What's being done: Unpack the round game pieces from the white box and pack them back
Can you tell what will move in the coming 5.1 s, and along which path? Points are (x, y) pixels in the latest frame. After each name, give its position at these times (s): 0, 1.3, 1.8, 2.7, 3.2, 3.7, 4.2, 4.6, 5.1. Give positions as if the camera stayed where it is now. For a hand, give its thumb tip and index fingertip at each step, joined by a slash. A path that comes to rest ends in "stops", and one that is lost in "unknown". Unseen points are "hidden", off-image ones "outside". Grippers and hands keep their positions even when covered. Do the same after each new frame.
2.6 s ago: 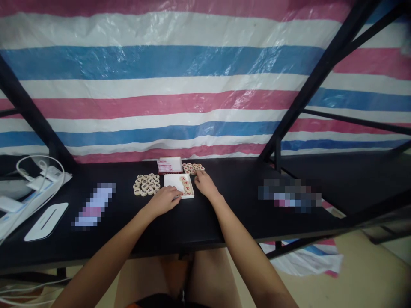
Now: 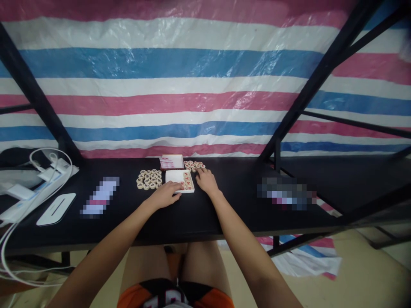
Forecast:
round wooden game piece: (197, 171) (183, 176) (183, 178) (181, 178) (184, 178) hidden hidden hidden hidden
round wooden game piece: hidden hidden hidden hidden hidden (193, 166) (194, 169) (184, 174) (181, 175)
left hand: (180, 194)/(184, 190) (180, 194)/(185, 191) (180, 194)/(185, 190) (180, 194)/(186, 190) (180, 194)/(184, 190) (182, 190)/(184, 185) (186, 190)/(185, 181) (186, 191)/(187, 185) (185, 191)/(187, 186)
right hand: (198, 175)/(196, 169) (182, 177)/(182, 176) (183, 179)/(180, 179) (182, 178)/(181, 178) (199, 173)/(194, 167) (193, 177)/(188, 170) (194, 172)/(193, 171) (183, 177)/(182, 175) (183, 175)/(180, 173)

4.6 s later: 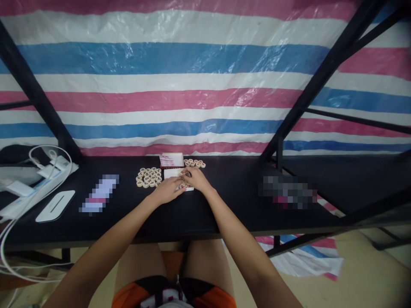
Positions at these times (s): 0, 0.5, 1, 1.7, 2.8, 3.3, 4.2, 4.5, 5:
round wooden game piece: hidden hidden hidden (198, 165) (199, 168) (181, 183) stops
left hand: (185, 190)/(186, 184) (184, 190)/(186, 185) (185, 191)/(187, 185) (184, 191)/(187, 185) (183, 193)/(182, 192) (178, 191)/(177, 190) stops
right hand: (182, 176)/(182, 174) (182, 174)/(180, 172) (184, 177)/(178, 174) (185, 177)/(178, 175) (199, 172)/(197, 171) (181, 184)/(180, 184) (179, 185)/(178, 192) stops

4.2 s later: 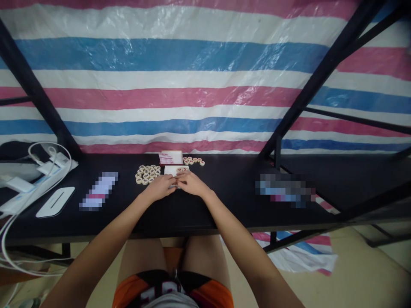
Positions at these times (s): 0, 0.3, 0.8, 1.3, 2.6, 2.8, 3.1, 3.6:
round wooden game piece: (202, 163) (202, 163) (202, 163) (202, 163) (197, 166) (178, 175) (175, 179) (176, 180)
left hand: (175, 187)/(174, 186) (176, 188)/(175, 186) (175, 188)/(175, 185) (176, 187)/(176, 187) (190, 204)/(184, 204) (190, 203)/(185, 203) stops
right hand: (178, 182)/(177, 188) (179, 182)/(176, 186) (178, 181)/(176, 186) (202, 171)/(202, 164) (198, 168)/(196, 164) (178, 175)/(176, 174) (178, 180)/(174, 182) (179, 181)/(173, 183)

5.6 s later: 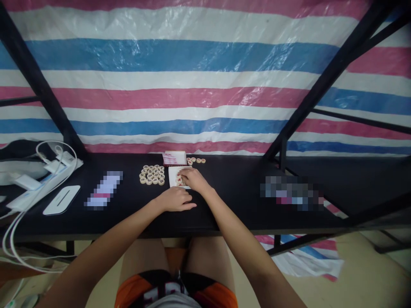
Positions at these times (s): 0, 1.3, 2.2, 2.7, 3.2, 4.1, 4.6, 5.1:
round wooden game piece: (204, 161) (202, 163) (179, 170) (179, 173) (180, 174) hidden hidden hidden
round wooden game piece: (199, 161) (199, 161) (199, 161) (199, 161) (199, 164) (191, 168) (180, 173) (179, 171)
left hand: (195, 206)/(184, 203) (182, 184)/(177, 186) (183, 186)/(178, 186) (183, 187)/(178, 188) (182, 185)/(177, 180) (191, 202)/(185, 200) (188, 199)/(181, 199) (189, 200)/(181, 201)

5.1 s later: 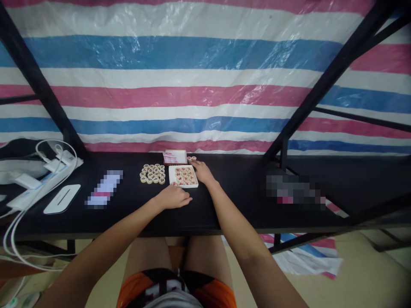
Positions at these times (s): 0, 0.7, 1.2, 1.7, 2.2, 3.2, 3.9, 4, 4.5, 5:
round wooden game piece: (191, 162) (179, 173) (173, 178) stops
round wooden game piece: (189, 158) (189, 158) (189, 158) (189, 158) (189, 158) (189, 158) (189, 158) (189, 156) (188, 159) (176, 171)
right hand: (196, 170)/(190, 162) (181, 171)/(179, 169) (171, 180)/(172, 177) (174, 178)/(173, 176) (192, 163)/(188, 158) (193, 166)/(189, 158) (193, 163)/(189, 155) (191, 162)/(189, 156) (187, 160)/(187, 159) (179, 166)/(177, 165)

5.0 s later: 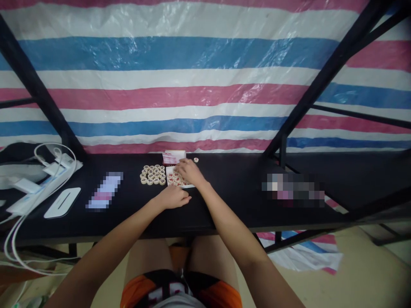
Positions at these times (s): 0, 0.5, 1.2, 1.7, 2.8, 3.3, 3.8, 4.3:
folded pink and white paper game board: (170, 157) (170, 157) (170, 157) (170, 157) (170, 157) (167, 157) (167, 157) (179, 175)
round wooden game piece: (196, 160) (194, 161) (185, 160) (176, 168) (171, 168) stops
right hand: (178, 167)/(176, 166) (194, 164)/(195, 162) (184, 162)/(183, 161) (175, 170)/(171, 166) (171, 168)/(169, 169) (167, 159)/(166, 156) (172, 158)/(168, 152) (180, 172)/(179, 162)

